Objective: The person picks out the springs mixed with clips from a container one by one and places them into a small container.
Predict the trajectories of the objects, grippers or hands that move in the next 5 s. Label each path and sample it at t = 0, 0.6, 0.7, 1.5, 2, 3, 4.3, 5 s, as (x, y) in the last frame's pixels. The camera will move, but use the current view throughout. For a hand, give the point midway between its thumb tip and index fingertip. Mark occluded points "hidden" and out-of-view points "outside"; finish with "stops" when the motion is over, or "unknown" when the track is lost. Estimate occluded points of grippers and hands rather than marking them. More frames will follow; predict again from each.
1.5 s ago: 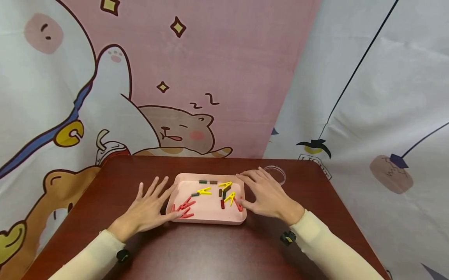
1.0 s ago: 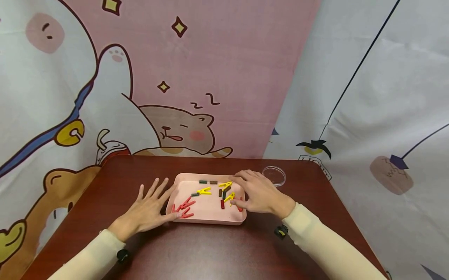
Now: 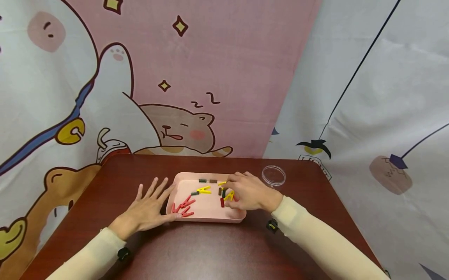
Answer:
red spring: (222, 203) (222, 203) (222, 203) (222, 203) (222, 201) (221, 201) (222, 196) (232, 190)

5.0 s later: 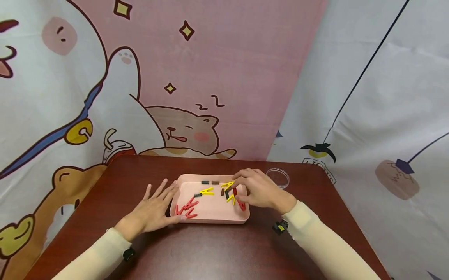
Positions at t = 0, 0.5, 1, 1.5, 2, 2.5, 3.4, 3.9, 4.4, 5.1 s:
red spring: (235, 191) (243, 187) (253, 181) (265, 175) (273, 174) (273, 175) (263, 192) (263, 192) hidden hidden
right hand: (239, 193) (246, 189) (256, 183) (268, 178) (277, 176) (278, 177) (274, 177) (265, 177) (250, 179) (235, 185)

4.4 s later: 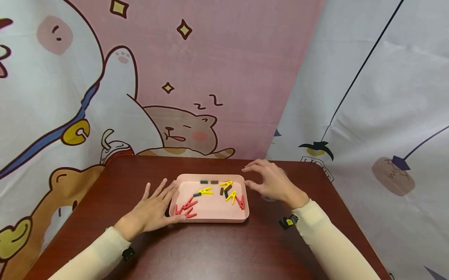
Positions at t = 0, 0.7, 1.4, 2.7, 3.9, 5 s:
right hand: (249, 178) (234, 184) (229, 186) (226, 193) (226, 192) (232, 190)

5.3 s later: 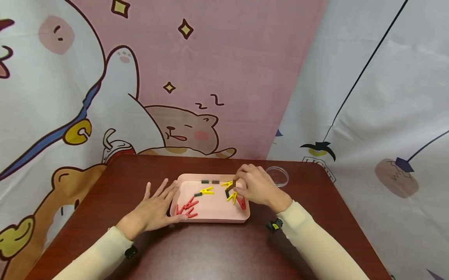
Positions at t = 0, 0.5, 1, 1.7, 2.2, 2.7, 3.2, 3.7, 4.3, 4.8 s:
brown spring: (234, 184) (245, 180) (259, 176) (271, 172) (275, 172) hidden hidden hidden hidden hidden
right hand: (239, 186) (250, 182) (264, 178) (277, 174) (281, 174) (281, 170) (277, 169) (270, 171) (252, 177) (240, 185)

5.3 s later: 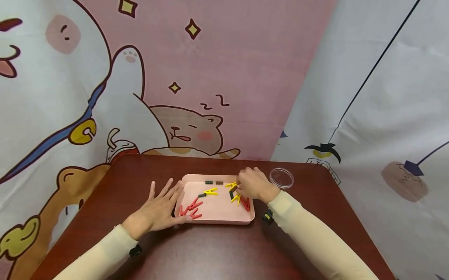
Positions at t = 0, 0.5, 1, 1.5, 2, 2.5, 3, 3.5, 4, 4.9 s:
brown spring: (234, 189) (233, 189) hidden hidden hidden (237, 184) (237, 183) (241, 181) (246, 179) (261, 175)
right hand: (242, 190) (240, 192) (235, 190) (237, 189) (240, 188) (240, 187) (240, 186) (245, 185) (250, 183) (266, 178)

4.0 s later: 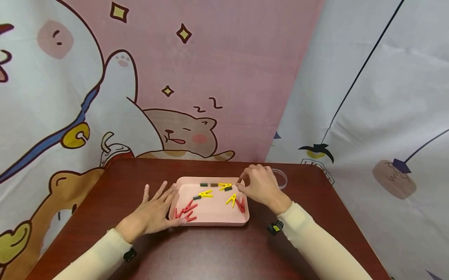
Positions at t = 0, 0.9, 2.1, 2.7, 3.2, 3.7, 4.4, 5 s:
brown spring: (239, 180) (254, 176) (277, 176) (278, 177) hidden hidden hidden hidden
right hand: (244, 184) (260, 179) (284, 179) (285, 180) (285, 176) (284, 176) (283, 177) (279, 178)

